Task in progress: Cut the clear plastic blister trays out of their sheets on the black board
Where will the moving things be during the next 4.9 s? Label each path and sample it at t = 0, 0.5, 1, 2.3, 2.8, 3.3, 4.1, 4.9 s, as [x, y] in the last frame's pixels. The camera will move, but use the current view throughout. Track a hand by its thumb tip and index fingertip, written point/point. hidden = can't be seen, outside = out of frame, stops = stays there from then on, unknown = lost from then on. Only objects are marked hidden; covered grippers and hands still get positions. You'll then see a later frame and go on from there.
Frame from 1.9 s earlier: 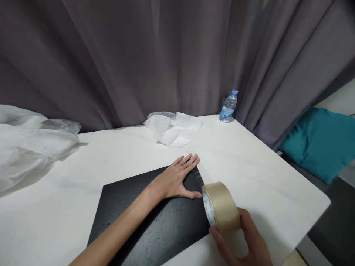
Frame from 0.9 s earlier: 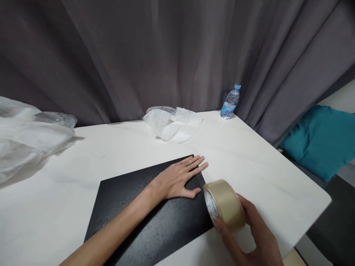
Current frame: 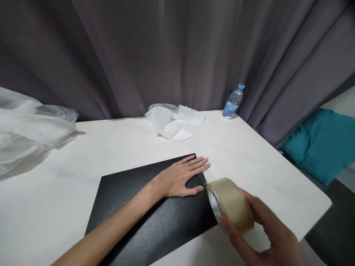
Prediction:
roll of clear packing tape: [230, 207] [231, 212] [230, 210] hidden [237, 230] [241, 239] [249, 254] [252, 257]
left hand: [204, 191]/[214, 165] [197, 187]/[215, 169] [199, 200]/[218, 179] [212, 218]/[226, 192] [216, 202]/[228, 195] [221, 210]/[228, 195] [226, 225]/[235, 216] outside/[231, 214]
right hand: [226, 214]/[235, 192] [225, 220]/[237, 195] [225, 220]/[239, 201] unknown

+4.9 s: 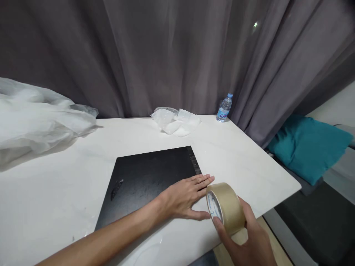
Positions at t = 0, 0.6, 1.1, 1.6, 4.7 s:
roll of clear packing tape: [225, 208] [228, 208] [232, 219] [234, 221] [226, 231]
left hand: [212, 220]/[215, 187] [214, 227]/[217, 198] [212, 225]/[221, 199] [213, 225]/[221, 202] [226, 238]/[217, 201]
right hand: [218, 213]/[231, 197] [224, 223]/[237, 202] [226, 231]/[240, 208] [230, 232]/[241, 209] [1, 241]/outside

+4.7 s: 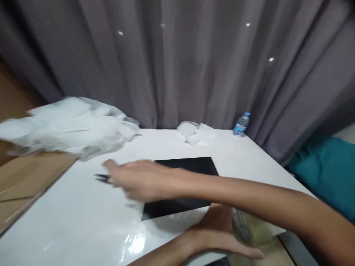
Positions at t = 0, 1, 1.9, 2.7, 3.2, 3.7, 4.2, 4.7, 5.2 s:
roll of clear packing tape: [252, 228] [253, 202] [249, 195] [239, 186] [246, 185] [246, 186] [246, 191] [242, 190] [241, 181]
pink-handled thread snips: [108, 179] [266, 198] [268, 199] [271, 198] [272, 198] [269, 198] [268, 197] [267, 199] [262, 198]
left hand: [253, 232]/[242, 202] [262, 227]/[246, 183] [260, 204]/[244, 185] [245, 186]/[233, 174] [252, 182]/[243, 180] [251, 180]/[247, 183] [252, 193]/[239, 180] [246, 192]/[236, 180] [243, 173]/[243, 177]
right hand: [121, 192]/[103, 177] [260, 206]/[261, 205] [262, 206]/[262, 208] [256, 207]/[256, 202] [266, 203]/[267, 203] [259, 204]/[256, 201] [257, 203]/[252, 202] [259, 206]/[259, 204] [254, 205]/[251, 202]

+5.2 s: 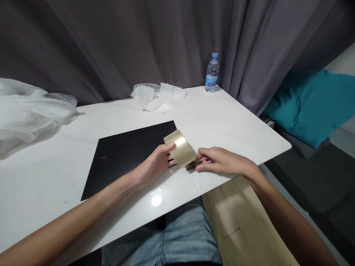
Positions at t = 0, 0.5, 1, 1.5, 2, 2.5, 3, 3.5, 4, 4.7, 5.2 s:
roll of clear packing tape: [180, 149] [152, 147] [141, 145] [140, 147] [116, 140] [103, 148] [97, 150] [99, 145] [79, 155] [115, 154] [114, 160]
pink-handled thread snips: [201, 162] [203, 179] [197, 186] [197, 189] [199, 191] [173, 134] [159, 136] stops
left hand: [176, 140]/[189, 142] [137, 139]/[158, 134] [125, 141]/[149, 133] [122, 141]/[148, 135] [96, 134]/[127, 131] [75, 141]/[123, 143] [91, 143]/[125, 156] [68, 135]/[120, 148] [91, 148]/[90, 136] [103, 173]/[98, 152] [57, 169]/[79, 156]
right hand: [197, 170]/[199, 166] [204, 179]/[189, 167] [198, 183]/[183, 170] [190, 190]/[189, 167] [200, 184]/[190, 169] [173, 136]/[177, 134] [108, 151]/[88, 151] [94, 136]/[92, 140] [87, 133]/[84, 137] [122, 141]/[123, 145] [119, 143]/[119, 145]

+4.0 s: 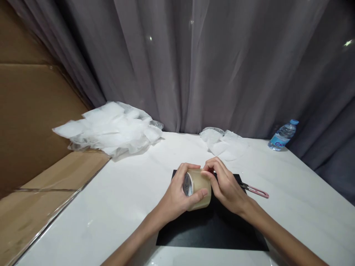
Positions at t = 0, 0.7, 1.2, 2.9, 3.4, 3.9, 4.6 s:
roll of clear packing tape: [197, 190] [214, 197] [211, 202] [159, 244] [159, 242] [155, 230] [157, 208]
left hand: [208, 189]/[200, 171] [188, 204]/[183, 177] [167, 187]/[175, 178] [171, 239]/[173, 210] unknown
right hand: [206, 172]/[206, 176] [224, 187]/[224, 191] [219, 186]/[218, 189] [174, 196]/[171, 207] [163, 193]/[160, 202] [167, 170]/[170, 176] [165, 168]/[170, 172]

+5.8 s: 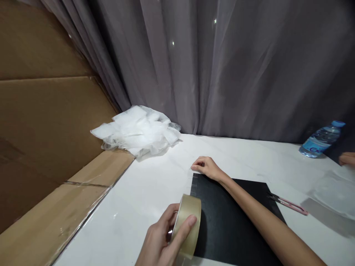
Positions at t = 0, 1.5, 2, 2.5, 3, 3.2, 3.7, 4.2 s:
roll of clear packing tape: [186, 225] [177, 227] stops
left hand: [195, 213]/[193, 217] [190, 203]/[185, 215] [190, 201]/[185, 215] [191, 200]/[184, 218] [191, 201]/[183, 217] [191, 202]/[182, 217] [192, 201]/[183, 216] [183, 205]/[184, 212]
right hand: [192, 167]/[191, 169] [193, 164]/[194, 165] [193, 164]/[195, 166] [194, 163]/[195, 164] [193, 162]/[195, 161] [191, 161]/[195, 161] [188, 160]/[195, 159] [191, 175]/[186, 173]

